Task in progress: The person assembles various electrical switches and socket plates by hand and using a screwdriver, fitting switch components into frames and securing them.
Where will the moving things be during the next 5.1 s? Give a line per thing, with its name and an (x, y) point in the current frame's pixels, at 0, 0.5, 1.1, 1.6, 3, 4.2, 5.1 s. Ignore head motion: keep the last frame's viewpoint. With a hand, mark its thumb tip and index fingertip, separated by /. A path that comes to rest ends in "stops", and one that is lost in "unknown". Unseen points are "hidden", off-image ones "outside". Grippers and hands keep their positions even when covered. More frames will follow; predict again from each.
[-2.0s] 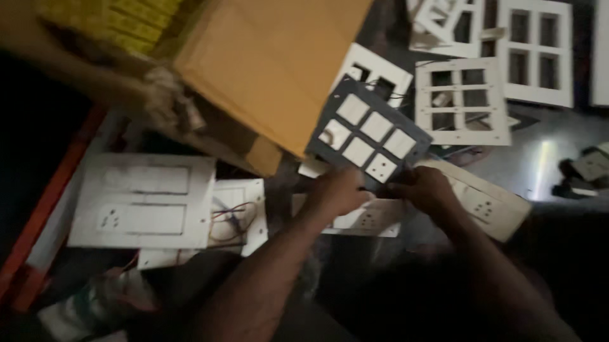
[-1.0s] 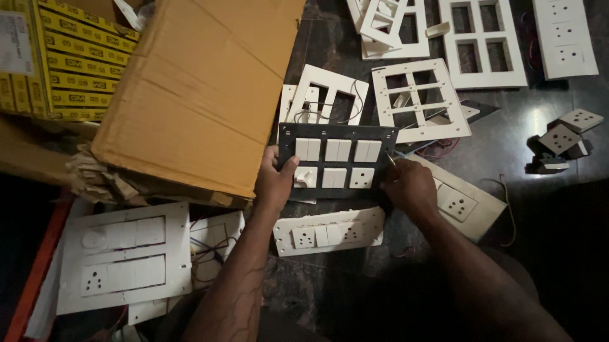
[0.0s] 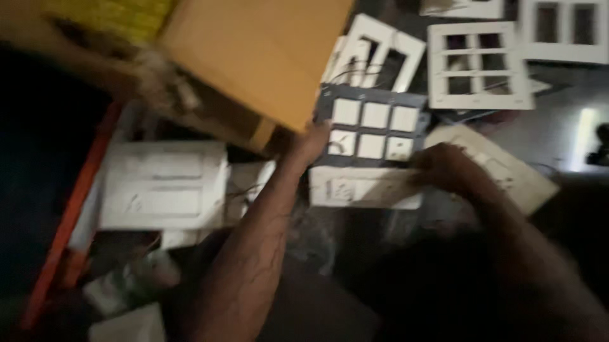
white switch plate with dimmer and socket: (233, 202) (233, 202) (212, 208) (235, 217) (402, 109) (391, 115) (390, 114)
greyish wired switchboard with dimmer: (164, 185) (164, 185) (137, 179) hidden (145, 196) stops
left hand: (329, 122)/(314, 111) (279, 182)/(281, 168) (241, 210)/(251, 188) (237, 229)/(218, 219) (348, 80)/(354, 78) (339, 72)/(344, 83) (339, 76)/(342, 82)
right hand: (411, 181)/(419, 175) (402, 149)/(409, 137) (401, 166)/(405, 158) (391, 174)/(389, 163) (469, 101)/(452, 129) (468, 96)/(436, 125) (467, 93)/(439, 125)

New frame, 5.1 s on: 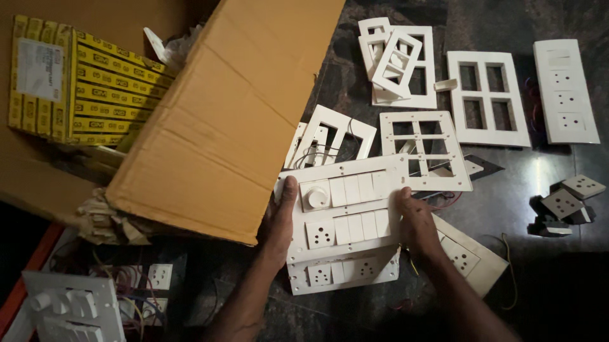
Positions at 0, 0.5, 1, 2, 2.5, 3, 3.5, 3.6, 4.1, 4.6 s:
white switch plate with dimmer and socket: (343, 208) (343, 211) (321, 219) (280, 256) (267, 273) (262, 303) (253, 310) (249, 313) (239, 318) (239, 318)
long white plate with two sockets: (344, 270) (344, 270) (344, 270) (378, 279) (377, 294) (328, 328) (343, 310) (347, 296) (319, 276) (326, 280)
left hand: (289, 183)/(293, 180) (290, 181)/(290, 177) (287, 190)/(285, 178) (270, 219)/(251, 198) (269, 247)/(251, 235) (274, 267)/(262, 227) (274, 308)/(275, 282) (276, 309)/(272, 290) (279, 245)/(253, 247) (294, 240)/(285, 207)
right hand: (407, 189)/(388, 214) (390, 199)/(388, 203) (382, 207)/(377, 228) (421, 268)/(414, 253) (413, 272)/(403, 263) (342, 282)/(333, 271) (361, 274)/(354, 267) (373, 265)/(365, 256) (358, 257)/(362, 250) (372, 237)/(392, 242)

